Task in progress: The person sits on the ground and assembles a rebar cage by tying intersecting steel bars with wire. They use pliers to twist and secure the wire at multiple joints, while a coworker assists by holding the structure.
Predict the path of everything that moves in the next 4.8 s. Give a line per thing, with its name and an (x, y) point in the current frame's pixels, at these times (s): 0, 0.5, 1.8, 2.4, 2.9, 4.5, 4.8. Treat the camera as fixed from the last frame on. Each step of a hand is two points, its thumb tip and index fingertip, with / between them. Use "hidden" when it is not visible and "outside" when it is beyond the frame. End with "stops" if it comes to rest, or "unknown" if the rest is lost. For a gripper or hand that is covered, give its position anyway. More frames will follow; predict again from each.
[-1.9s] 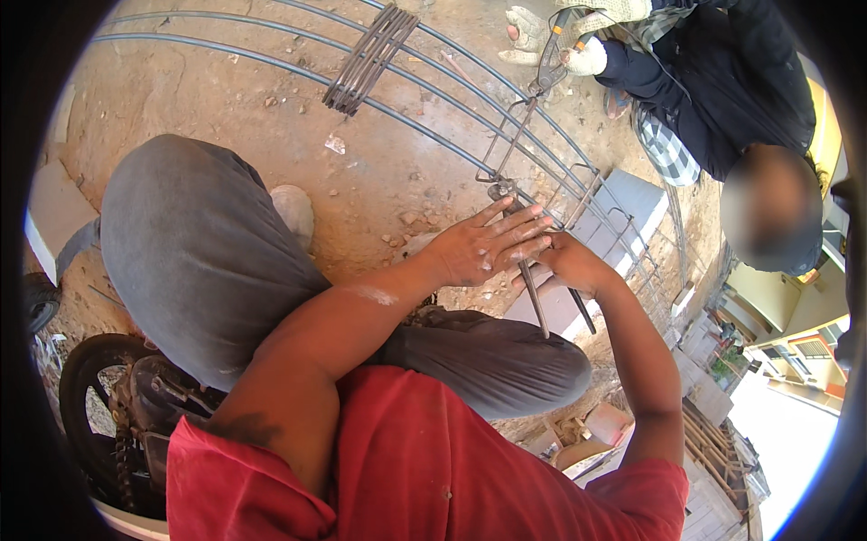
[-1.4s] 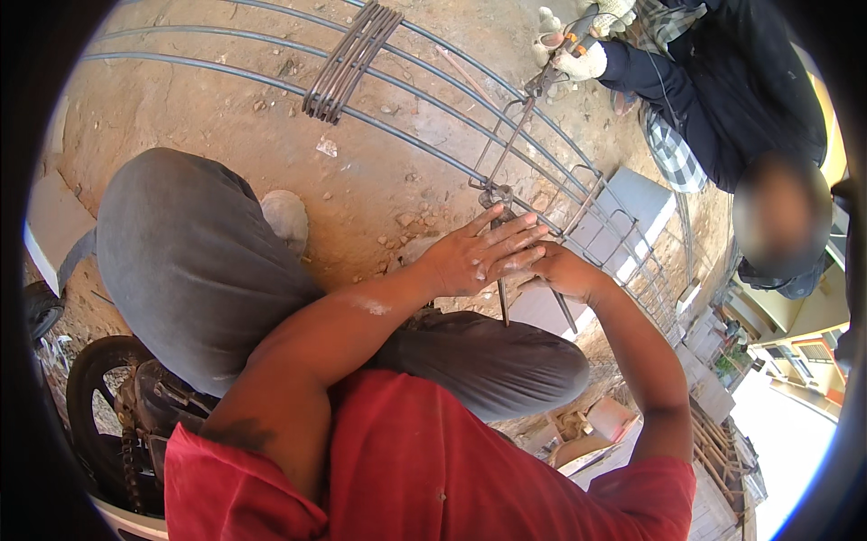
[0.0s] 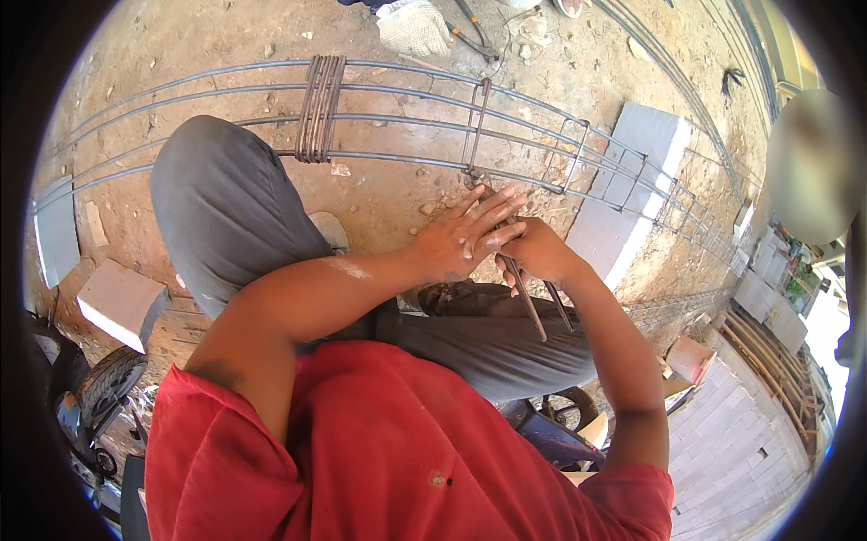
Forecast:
long steel pincer pliers: (515, 254) (485, 242) (514, 219) (501, 243) (497, 233) (495, 220) (489, 222)
left hand: (490, 246)/(522, 222) (482, 246)/(497, 239) (507, 232)/(526, 214) (508, 248)/(529, 244) (486, 255)/(505, 246) (502, 234)/(506, 221) (491, 249)/(502, 237)
right hand: (498, 246)/(500, 257) (476, 249)/(478, 246) (539, 238)/(545, 239) (512, 264)/(499, 285) (493, 290)/(518, 261) (509, 245)/(514, 225) (498, 259)/(496, 252)

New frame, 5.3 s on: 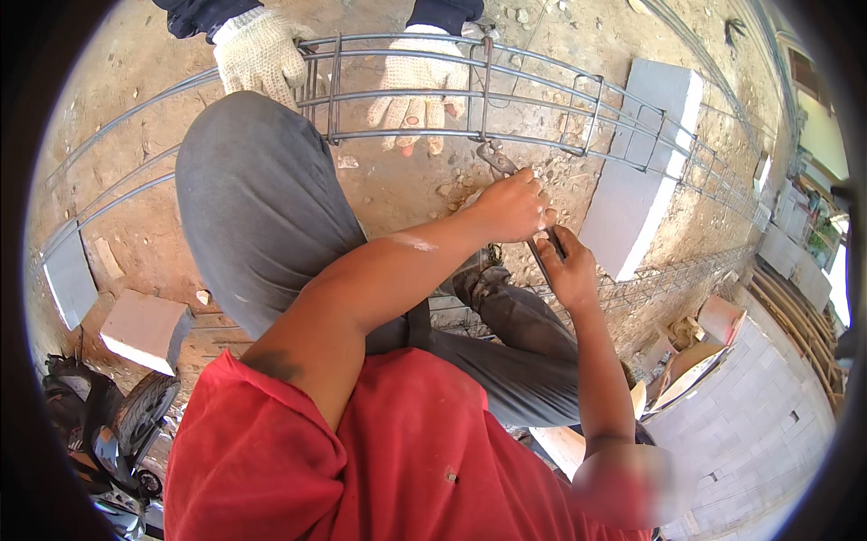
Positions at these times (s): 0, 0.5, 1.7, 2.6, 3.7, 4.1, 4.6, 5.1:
long steel pincer pliers: (526, 203) (517, 198) (522, 209) (536, 259) (585, 196) (630, 128) (638, 40) (659, 106)
left hand: (531, 221)/(536, 218) (527, 223)/(543, 216) (519, 231)/(517, 227) (522, 256)/(541, 231) (523, 68)/(539, 56) (430, 13)/outside (440, 8)/(417, 4) (473, 70)/(449, 65)
right hand: (536, 247)/(542, 232) (522, 249)/(527, 262) (527, 268)/(551, 259) (521, 296)/(511, 303) (577, 281)/(554, 272) (620, 186)/(599, 190) (628, 82)/(608, 93) (658, 106)/(638, 102)

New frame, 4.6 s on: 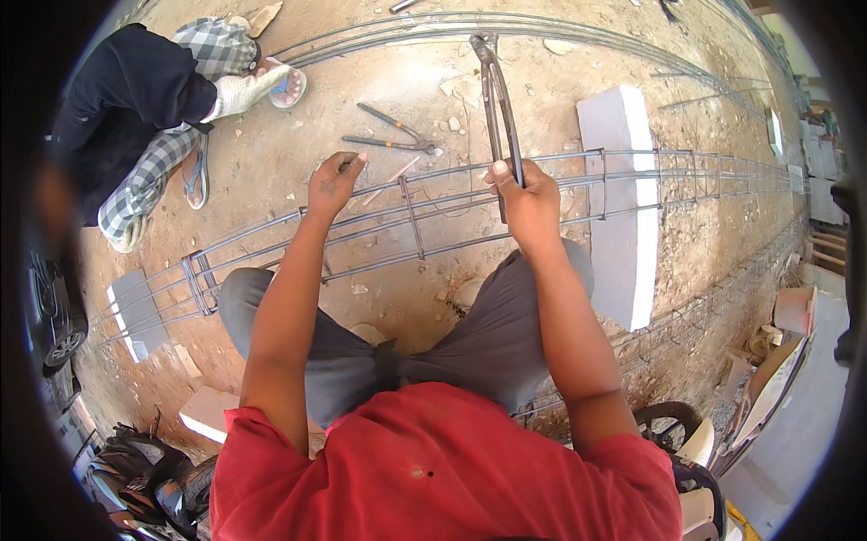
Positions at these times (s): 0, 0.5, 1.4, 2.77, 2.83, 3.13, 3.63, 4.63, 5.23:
long steel pincer pliers: (499, 115) (550, 161) (381, 223) (367, 252) stops
length of thin tie wire: hidden hidden (249, 291) (279, 348) (280, 351) (280, 321) (312, 270) (267, 241) (215, 307)
left hand: (369, 162)/(360, 160) (432, 189)/(417, 190) (180, 316)/(161, 296) (139, 324)/(150, 342) (141, 321)/(152, 333) (194, 237)/(192, 229) (262, 149)/(254, 138) (199, 249)/(192, 233) (197, 223)/(201, 203)
right hand: (497, 165)/(494, 181) (537, 166)/(522, 173) (408, 284)/(421, 271) (389, 332)/(391, 325) (393, 330)/(396, 323) (402, 315)/(407, 306) (393, 292)/(399, 285) (333, 255)/(348, 248) (280, 350)/(291, 344)

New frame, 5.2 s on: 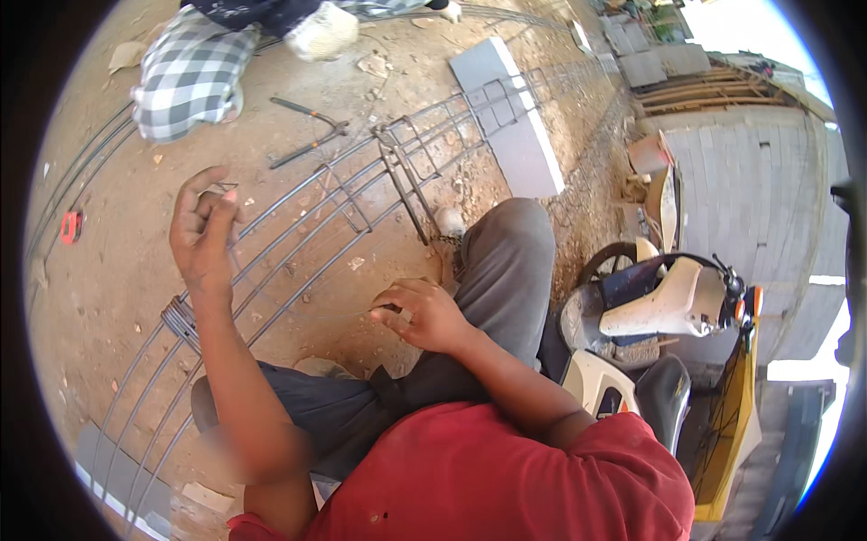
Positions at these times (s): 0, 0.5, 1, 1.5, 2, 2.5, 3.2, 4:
length of thin tie wire: (278, 314) (253, 338) (264, 313) (295, 304) (318, 291) (303, 299) (311, 296) (279, 259)
left hand: (233, 190)/(225, 170) (185, 201)/(183, 179) (215, 191)/(213, 171) (266, 234)/(260, 221) (321, 233)/(313, 222) (305, 230)/(304, 219) (317, 232)/(316, 221) (285, 229)/(286, 218)
right hand: (377, 315)/(381, 305) (342, 341)/(339, 331) (348, 315)/(346, 305) (351, 294)/(352, 289) (355, 280)/(355, 276) (342, 267)/(344, 260) (344, 290)/(348, 282) (589, 284)/(581, 289)

